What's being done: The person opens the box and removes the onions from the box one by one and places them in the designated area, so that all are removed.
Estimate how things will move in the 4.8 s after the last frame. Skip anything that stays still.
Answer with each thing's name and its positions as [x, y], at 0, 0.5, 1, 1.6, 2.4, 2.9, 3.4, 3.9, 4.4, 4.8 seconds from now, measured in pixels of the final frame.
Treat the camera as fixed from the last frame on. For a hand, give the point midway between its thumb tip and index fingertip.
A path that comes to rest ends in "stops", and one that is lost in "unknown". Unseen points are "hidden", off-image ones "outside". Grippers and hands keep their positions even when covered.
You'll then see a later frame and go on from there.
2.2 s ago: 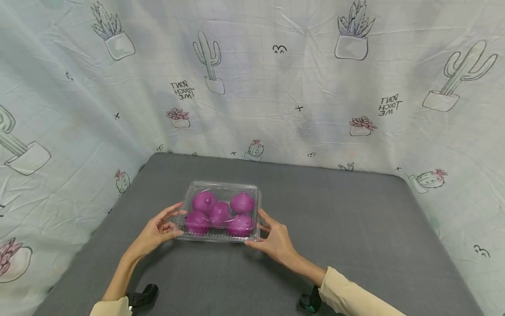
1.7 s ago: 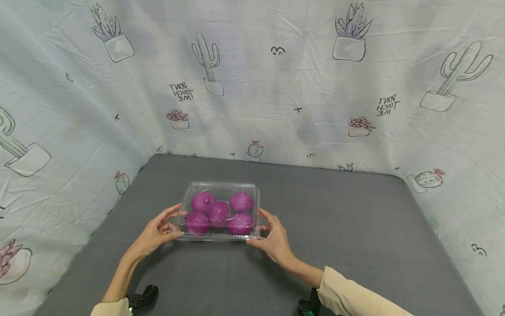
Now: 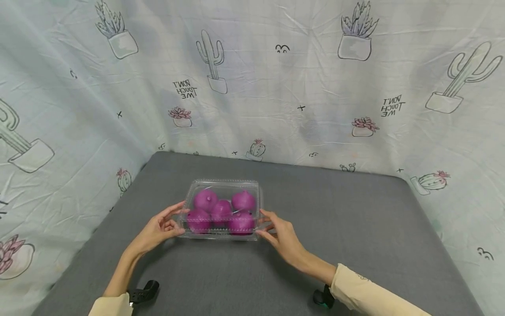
left hand: [179, 219] [180, 223] [180, 224] [178, 224] [174, 229] [173, 232] stops
right hand: [255, 224] [256, 208] [257, 172] [253, 152] [249, 157] [249, 164] [249, 168] [255, 175] [247, 203] [246, 213]

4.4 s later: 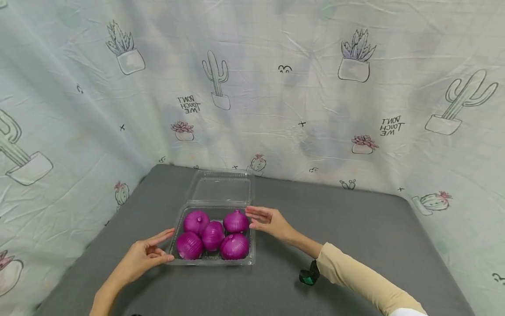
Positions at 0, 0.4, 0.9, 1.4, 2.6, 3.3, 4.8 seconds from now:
purple onion: [236, 222] [236, 222] [236, 222] [236, 222] [230, 223] [228, 215] [257, 219]
right hand: [246, 218] [244, 228] [236, 226] [228, 215] [225, 233] [222, 226] [245, 219]

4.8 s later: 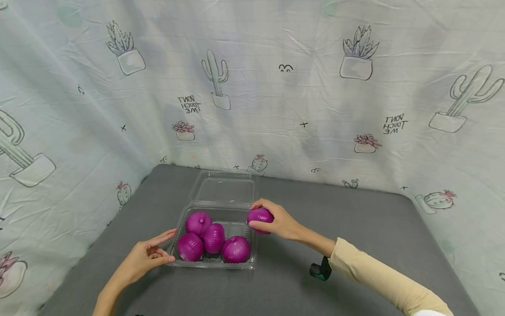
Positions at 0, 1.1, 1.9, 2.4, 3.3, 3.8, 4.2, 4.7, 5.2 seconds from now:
purple onion: [260, 220] [278, 241] [287, 241] [288, 219] [278, 191] [274, 190] stops
right hand: [248, 219] [268, 245] [278, 248] [280, 225] [269, 194] [264, 192] [267, 190] stops

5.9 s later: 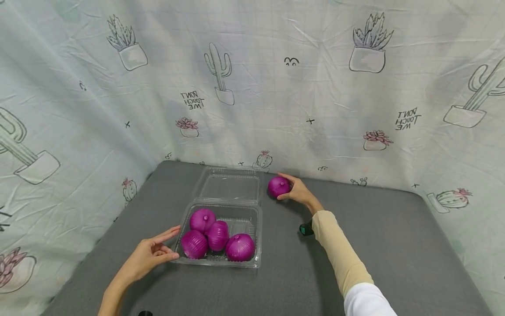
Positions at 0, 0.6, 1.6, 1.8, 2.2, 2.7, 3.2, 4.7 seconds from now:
right hand: [276, 187] [279, 186] [296, 204] [293, 210] [283, 230] [265, 251] [243, 247] [239, 240]

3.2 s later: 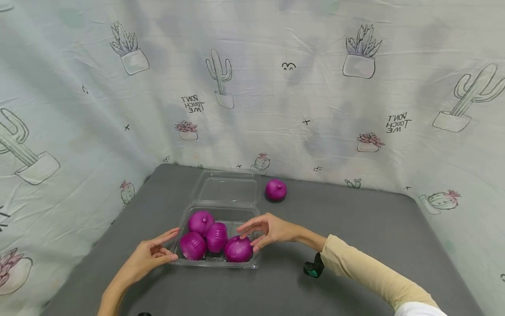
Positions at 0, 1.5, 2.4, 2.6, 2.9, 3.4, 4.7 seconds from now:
clear plastic clamshell box: [220, 221] [222, 222] [231, 219] stops
purple onion: [238, 249] [238, 249] [247, 243] [247, 237] [249, 228] [253, 219] [292, 244]
left hand: [173, 246] [173, 246] [183, 243] stops
right hand: [243, 244] [238, 239] [245, 241] [246, 237] [245, 230] [247, 222] [287, 253]

